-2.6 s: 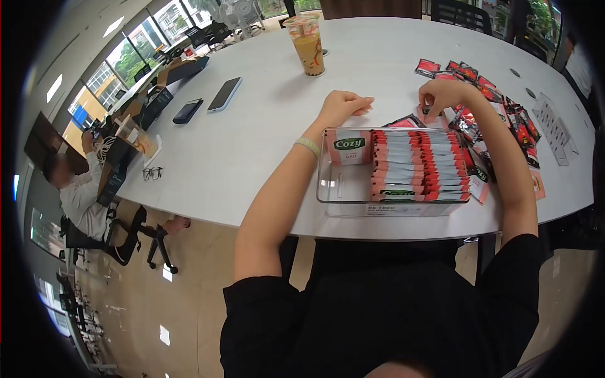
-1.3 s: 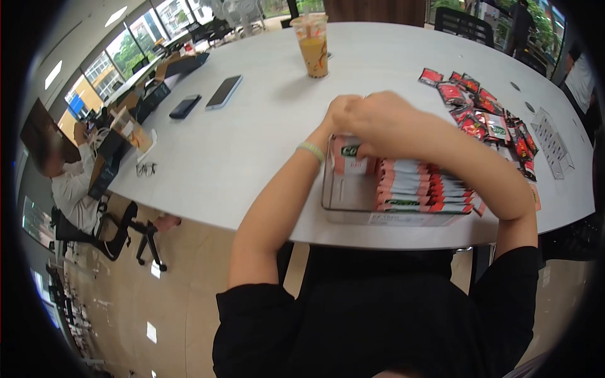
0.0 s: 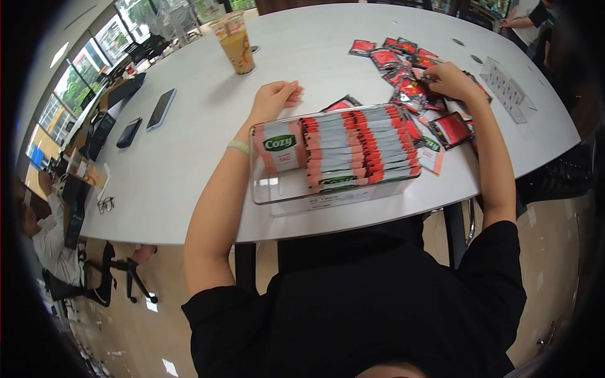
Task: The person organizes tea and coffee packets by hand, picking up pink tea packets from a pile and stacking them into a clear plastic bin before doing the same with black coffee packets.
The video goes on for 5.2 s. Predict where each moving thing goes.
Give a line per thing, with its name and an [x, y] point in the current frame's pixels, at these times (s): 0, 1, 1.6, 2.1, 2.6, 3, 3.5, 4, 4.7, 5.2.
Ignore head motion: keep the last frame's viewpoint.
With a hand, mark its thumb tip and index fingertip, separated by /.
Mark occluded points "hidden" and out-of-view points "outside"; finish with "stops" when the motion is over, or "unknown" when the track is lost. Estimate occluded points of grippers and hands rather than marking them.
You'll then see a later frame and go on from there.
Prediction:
pink Cozy tea packet: [422, 76] [271, 154] [279, 155] [280, 147] [279, 157] stops
pink Cozy tea packet: [430, 153] [430, 153] [430, 153] [430, 153] [430, 153] [434, 156] [400, 74] [328, 87] [289, 84] [292, 88]
left hand: [296, 83]/[300, 92] [296, 86]/[300, 97] [294, 82]/[296, 96] [295, 86]/[300, 96] [294, 83]/[300, 91] [295, 83]/[300, 92] [291, 78]/[298, 89] [307, 79]/[319, 91] [288, 75]/[296, 71] [291, 77]/[309, 77]
right hand: [431, 86]/[427, 79] [291, 153]/[285, 162] [285, 151]/[271, 156] [301, 122]/[290, 111] [408, 95]/[409, 82] [429, 171]/[431, 149] [413, 62]/[408, 59] [349, 92]/[342, 85] [411, 104]/[407, 103] [369, 70]/[366, 64]

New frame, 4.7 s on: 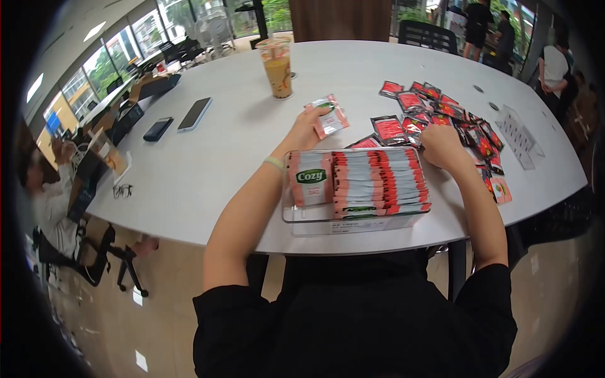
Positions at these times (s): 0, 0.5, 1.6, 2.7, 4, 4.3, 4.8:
pink Cozy tea packet: hidden [380, 107] [320, 116] [321, 120] hidden hidden hidden
pink Cozy tea packet: hidden hidden hidden [395, 71] [318, 112] [326, 117] [323, 111]
left hand: [326, 107]/[333, 105] [329, 109]/[343, 111] [321, 101]/[323, 100] [321, 99]/[328, 98] [341, 115]/[317, 90] [350, 134]/[329, 96] [342, 119]/[318, 95]
right hand: [430, 148]/[427, 146] [398, 114]/[397, 108] [434, 109]/[431, 97] [407, 66]/[406, 74] [445, 109]/[452, 113] [437, 109]/[450, 113] [440, 102]/[445, 107]

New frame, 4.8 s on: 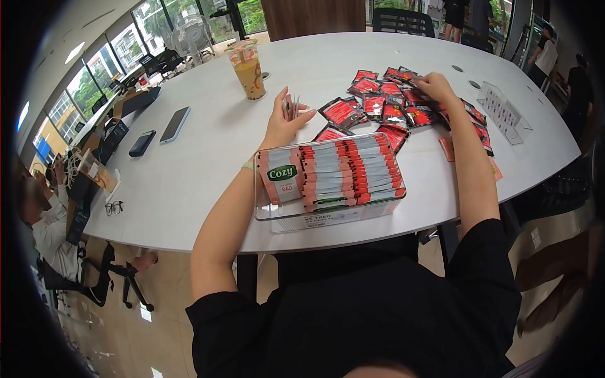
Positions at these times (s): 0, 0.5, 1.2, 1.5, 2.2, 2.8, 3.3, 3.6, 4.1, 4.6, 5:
pink Cozy tea packet: [293, 108] [295, 111] [297, 117] [287, 107] [297, 104] [294, 105] [300, 112] [303, 116] [284, 132] [285, 180] [289, 181]
pink Cozy tea packet: [417, 80] [327, 98] [312, 90] [271, 157] [273, 183] [284, 190] [282, 179] [282, 179] [282, 179] hidden hidden
left hand: [312, 113]/[288, 92] [309, 111]/[307, 101] [309, 112]/[317, 112] [281, 121]/[308, 126] [301, 109]/[311, 110] [301, 107]/[313, 116] [303, 107]/[313, 114] [302, 106]/[307, 105] [294, 107]/[308, 108] [295, 97]/[311, 108] [300, 103]/[310, 104]
right hand: [416, 85]/[421, 89] [334, 98]/[344, 100] [324, 92]/[328, 86] [295, 148]/[286, 134] [291, 181]/[306, 160] [295, 168]/[294, 158] [283, 150]/[295, 135] [305, 113]/[296, 93] [292, 135]/[285, 119] [296, 177]/[296, 157] [292, 122]/[299, 99]

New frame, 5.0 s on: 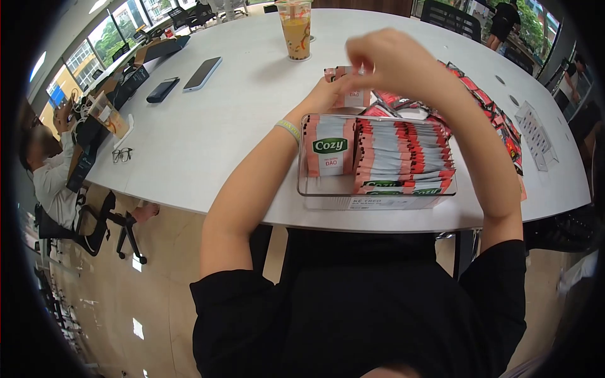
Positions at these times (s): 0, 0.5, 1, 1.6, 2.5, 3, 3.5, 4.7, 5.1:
pink Cozy tea packet: [352, 88] [365, 69] [331, 158] stops
pink Cozy tea packet: [520, 189] [520, 189] hidden hidden hidden [519, 181] [419, 97] [336, 68] [328, 71]
pink Cozy tea packet: [490, 153] [490, 153] [490, 153] [490, 153] [490, 153] [490, 153] hidden hidden [401, 61]
left hand: [355, 71]/[362, 75] [355, 69]/[358, 75] [354, 65]/[363, 74] [351, 66]/[362, 77] [348, 66]/[361, 75] [349, 71]/[356, 79] [358, 73]/[366, 79] [359, 97]/[357, 69] [368, 76]/[353, 58]
right hand: [353, 87]/[364, 66] [380, 57]/[379, 53] [350, 139]/[360, 133] [379, 144]/[404, 124] [467, 163]/[468, 157] [510, 191]/[515, 178] [415, 109]/[417, 100] [479, 137]/[476, 130] [428, 62]/[429, 56]

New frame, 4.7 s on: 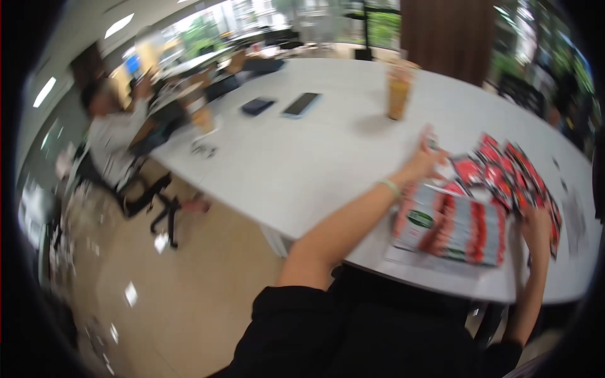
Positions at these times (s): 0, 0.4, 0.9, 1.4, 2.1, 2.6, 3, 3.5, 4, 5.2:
pink Cozy tea packet: hidden [483, 145] [446, 148] [448, 145] [433, 147] stops
pink Cozy tea packet: hidden hidden hidden hidden hidden hidden [549, 197] [553, 205] [477, 154] [410, 230]
left hand: [439, 169]/[443, 142] [454, 154]/[442, 133] [451, 157]/[448, 137] [453, 150]/[450, 152] [439, 139]/[445, 150] [436, 135]/[441, 151] [435, 136]/[440, 149] [436, 135]/[442, 149] [439, 133]/[445, 143] [443, 136]/[446, 146]
right hand: [527, 220]/[526, 213] [502, 149]/[504, 144] [458, 155]/[463, 152] [452, 160]/[459, 168] [537, 154]/[543, 147] [543, 198]/[542, 187] [549, 205]/[550, 196] [554, 210]/[558, 213] [485, 150]/[480, 144] [422, 232]/[418, 206]

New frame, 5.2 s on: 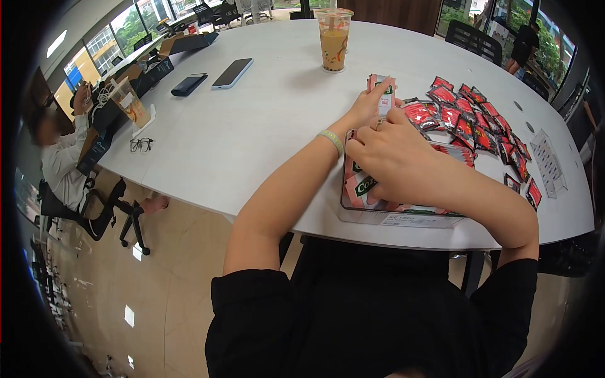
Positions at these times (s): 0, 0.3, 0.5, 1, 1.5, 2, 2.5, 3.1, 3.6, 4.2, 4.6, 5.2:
pink Cozy tea packet: hidden hidden hidden hidden hidden hidden [369, 90] [381, 98] [382, 93] [383, 98] [383, 101] [379, 156]
pink Cozy tea packet: hidden hidden hidden hidden [387, 93] [386, 96] [391, 97] [367, 184] [374, 155] [368, 188] stops
pink Cozy tea packet: [382, 94] [382, 93] [384, 93] [393, 98] [379, 162] [366, 185] [373, 187] [373, 187] [373, 187] hidden hidden hidden
pink Cozy tea packet: [362, 188] [364, 175] [366, 173] [371, 186] [371, 186] hidden hidden hidden hidden hidden hidden hidden
left hand: [390, 79]/[395, 90] [388, 79]/[396, 91] [386, 78]/[397, 91] [396, 88]/[395, 85] [392, 94]/[402, 102] [395, 91]/[401, 98] [387, 86]/[394, 93] [368, 65]/[398, 92] [369, 66]/[397, 90] [370, 60]/[404, 88] [359, 65]/[400, 89] [347, 67]/[404, 94]
right hand: [380, 187]/[370, 158] [375, 180]/[381, 155] [376, 176]/[386, 147] [398, 104]/[397, 87] [389, 158]/[380, 141] [375, 187]/[383, 172] [393, 96]/[394, 70] [391, 179]/[387, 164] [394, 153]/[396, 141] [384, 151]/[385, 120] [394, 80]/[414, 71] [393, 153]/[394, 138]

